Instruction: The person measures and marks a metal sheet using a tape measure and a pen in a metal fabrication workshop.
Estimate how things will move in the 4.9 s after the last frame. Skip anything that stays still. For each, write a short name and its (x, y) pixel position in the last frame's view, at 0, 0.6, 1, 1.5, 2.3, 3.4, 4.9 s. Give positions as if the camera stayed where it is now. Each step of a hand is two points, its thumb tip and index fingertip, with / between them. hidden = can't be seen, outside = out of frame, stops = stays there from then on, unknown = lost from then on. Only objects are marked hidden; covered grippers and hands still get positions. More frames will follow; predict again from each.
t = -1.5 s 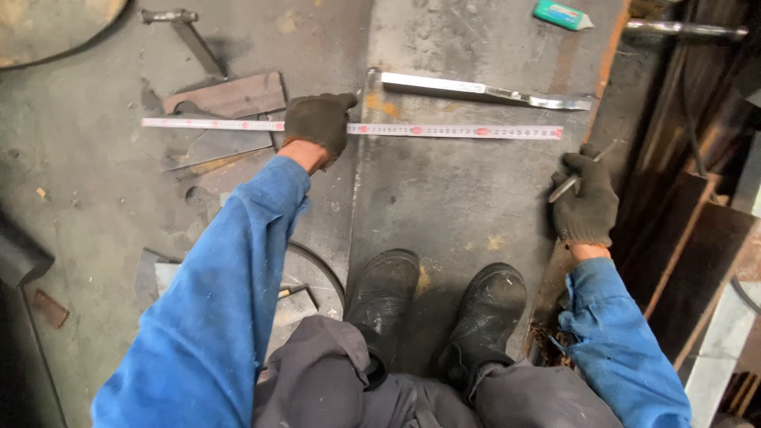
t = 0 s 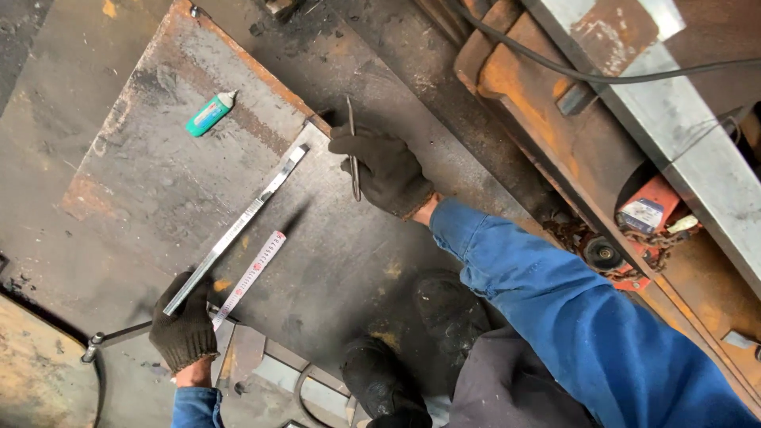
thin metal scribing pen: (353, 149) (331, 151) (333, 147) (348, 142) (346, 163) (360, 184) (369, 181)
right hand: (346, 162)/(333, 147) (331, 163)/(310, 147) (333, 165)/(311, 147) (340, 154)/(326, 141) (349, 175)/(331, 164) (362, 195)/(350, 189) (371, 188)/(360, 189)

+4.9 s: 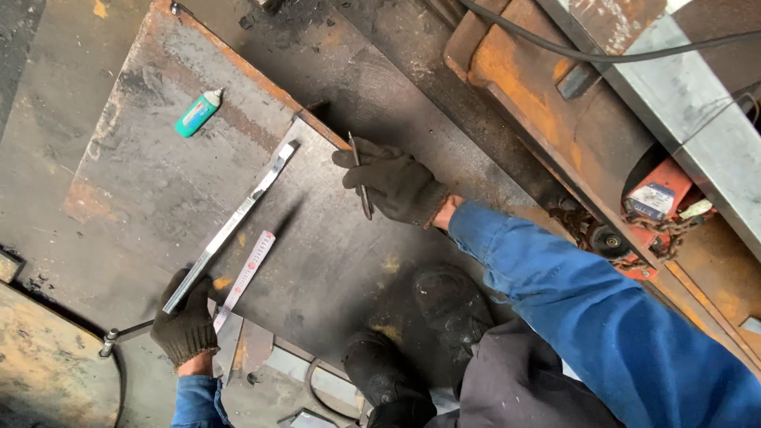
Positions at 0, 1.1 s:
thin metal scribing pen: (360, 176) (383, 200)
left hand: (202, 281)/(187, 270) (232, 316)/(203, 306)
right hand: (363, 184)/(352, 185) (384, 213)/(372, 204)

